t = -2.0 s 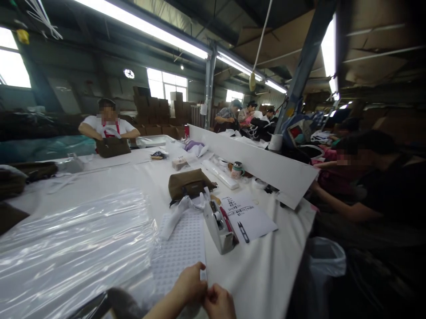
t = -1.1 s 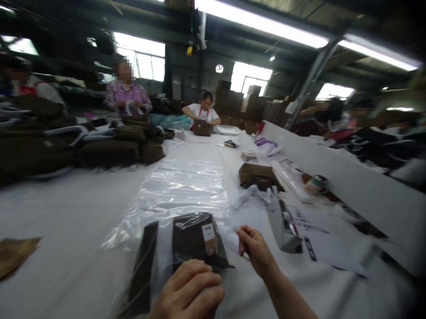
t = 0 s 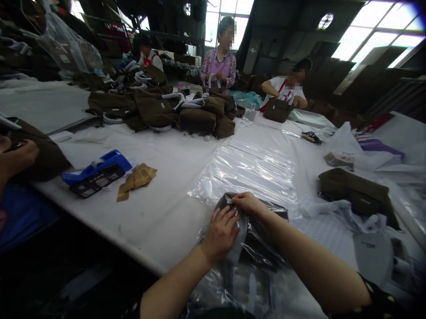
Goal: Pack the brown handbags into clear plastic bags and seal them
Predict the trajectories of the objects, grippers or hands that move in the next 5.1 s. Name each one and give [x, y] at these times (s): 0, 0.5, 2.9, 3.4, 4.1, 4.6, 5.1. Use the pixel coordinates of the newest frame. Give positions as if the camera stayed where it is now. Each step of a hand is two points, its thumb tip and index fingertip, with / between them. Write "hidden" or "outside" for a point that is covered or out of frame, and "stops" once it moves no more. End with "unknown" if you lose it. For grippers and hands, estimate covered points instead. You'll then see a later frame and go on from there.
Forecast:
brown handbag with wrapped handles: [249, 235] [245, 232] [259, 223] [284, 232] [240, 199] [236, 212] [239, 215]
clear plastic bag: [244, 259] [237, 256] [271, 220] [301, 225] [252, 179] [240, 236] [236, 242]
left hand: [239, 228]/[241, 216] [229, 214]/[233, 207] unknown
right hand: [231, 201]/[232, 205] [234, 192]/[234, 204] [401, 260]/[367, 261] outside outside [320, 277]/[308, 277] outside/[226, 313]

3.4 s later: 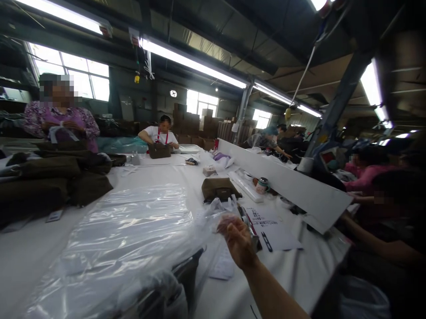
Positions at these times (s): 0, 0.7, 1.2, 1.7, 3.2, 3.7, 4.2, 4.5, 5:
brown handbag with wrapped handles: [156, 292] [70, 308] [120, 317] [129, 317] hidden [127, 301] [133, 302] [131, 307] [136, 291]
clear plastic bag: [156, 275] [85, 263] outside outside hidden outside outside outside outside
right hand: [229, 222]/[225, 219] [197, 174]/[197, 174] [212, 293]/[211, 302] outside [253, 230]/[257, 224] [260, 251]/[268, 254] outside outside/[124, 297] outside

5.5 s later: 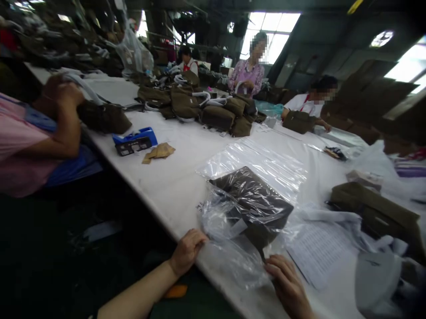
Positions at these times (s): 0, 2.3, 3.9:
right hand: [272, 270]/[264, 264] [378, 286]/[386, 306] unknown

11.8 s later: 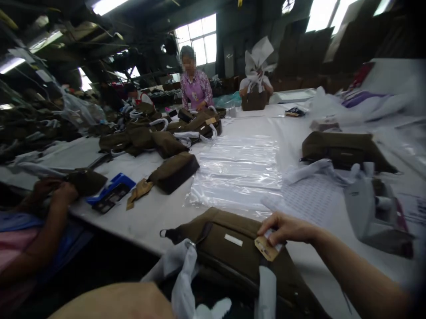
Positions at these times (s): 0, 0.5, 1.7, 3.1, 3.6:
brown handbag with wrapped handles: [236, 261] [234, 256] [235, 225] stops
right hand: [270, 244]/[259, 236] [270, 244]/[276, 226] [263, 220]/[267, 201] [257, 225]/[254, 211] [251, 229]/[249, 206]

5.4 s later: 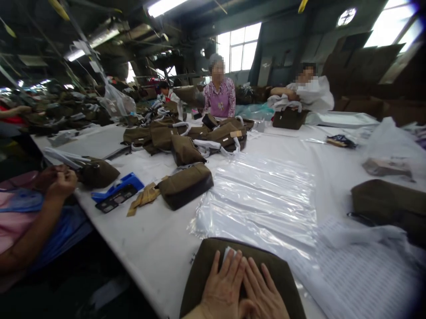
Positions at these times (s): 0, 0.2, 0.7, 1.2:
left hand: [245, 294]/[246, 262] [234, 293]/[237, 261] [231, 225]/[230, 222] [238, 221]/[236, 210]
right hand: [240, 298]/[235, 271] [249, 307]/[244, 278] [267, 243]/[265, 244] [274, 223]/[268, 227]

